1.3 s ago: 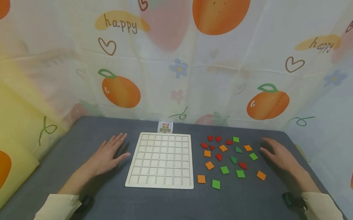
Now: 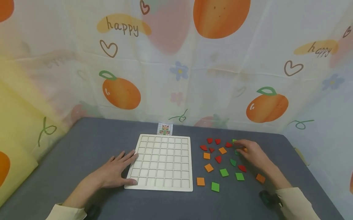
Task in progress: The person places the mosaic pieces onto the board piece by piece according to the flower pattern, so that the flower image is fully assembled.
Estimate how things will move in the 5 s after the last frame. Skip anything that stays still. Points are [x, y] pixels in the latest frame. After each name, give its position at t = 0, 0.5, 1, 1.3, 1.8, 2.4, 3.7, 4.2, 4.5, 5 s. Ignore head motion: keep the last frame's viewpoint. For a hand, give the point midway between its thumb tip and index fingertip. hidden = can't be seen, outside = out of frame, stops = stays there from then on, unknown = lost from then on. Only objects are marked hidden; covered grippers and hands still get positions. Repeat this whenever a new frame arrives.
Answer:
red quarter-circle tile: [204, 147] [204, 147] [204, 147] [204, 147] [203, 147] [204, 146] [186, 145] [180, 144] [175, 145] [172, 145]
right hand: [231, 147] [219, 145] [209, 144] [202, 144] [197, 147] [198, 145] [181, 141] [177, 141] [172, 142] [169, 142]

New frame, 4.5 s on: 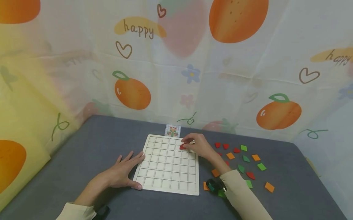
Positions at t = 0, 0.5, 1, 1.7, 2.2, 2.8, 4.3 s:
right hand: [180, 144] [176, 144] [176, 145] [176, 145] [187, 144] [205, 146] [214, 152]

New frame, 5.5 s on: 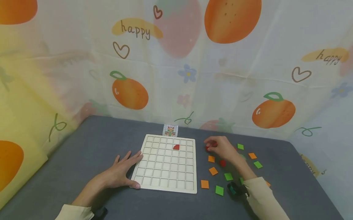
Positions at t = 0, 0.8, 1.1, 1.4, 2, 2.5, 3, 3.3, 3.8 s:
red triangle tile: [207, 149] [194, 147] [188, 147] [184, 145] [173, 144] [169, 145] stops
right hand: [202, 146] [189, 145] [184, 145] [180, 142] [170, 140] [165, 141] stops

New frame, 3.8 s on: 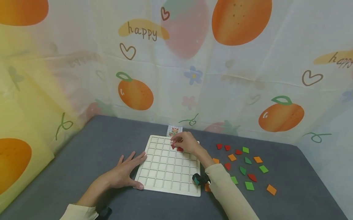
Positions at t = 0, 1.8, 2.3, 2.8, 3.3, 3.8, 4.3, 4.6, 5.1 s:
red quarter-circle tile: [219, 147] [220, 147] [218, 146] [215, 146] [203, 145] [191, 145] [179, 144] [172, 145] [167, 146]
right hand: [169, 142] [216, 143] [213, 143] [210, 142] [198, 141] [185, 141] [174, 141] [167, 142] [161, 143]

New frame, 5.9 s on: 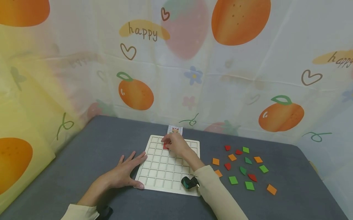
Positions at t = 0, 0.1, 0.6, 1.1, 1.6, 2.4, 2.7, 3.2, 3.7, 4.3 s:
orange square tile: [216, 161] [216, 161] [216, 161] [216, 161] [216, 161] [216, 161] [216, 161] [216, 162] [214, 160] [205, 158]
right hand: [160, 143] [160, 143] [161, 143] [173, 142] [191, 147] [209, 153] [210, 158] [211, 159] [210, 157] [200, 154]

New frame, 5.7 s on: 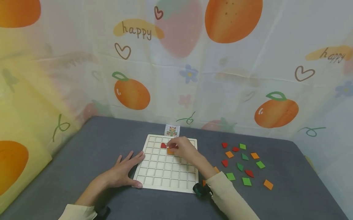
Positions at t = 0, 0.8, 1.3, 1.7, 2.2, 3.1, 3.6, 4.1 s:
right hand: [165, 148] [165, 149] [165, 150] [165, 149] [179, 149] [214, 149] [223, 152] [224, 153]

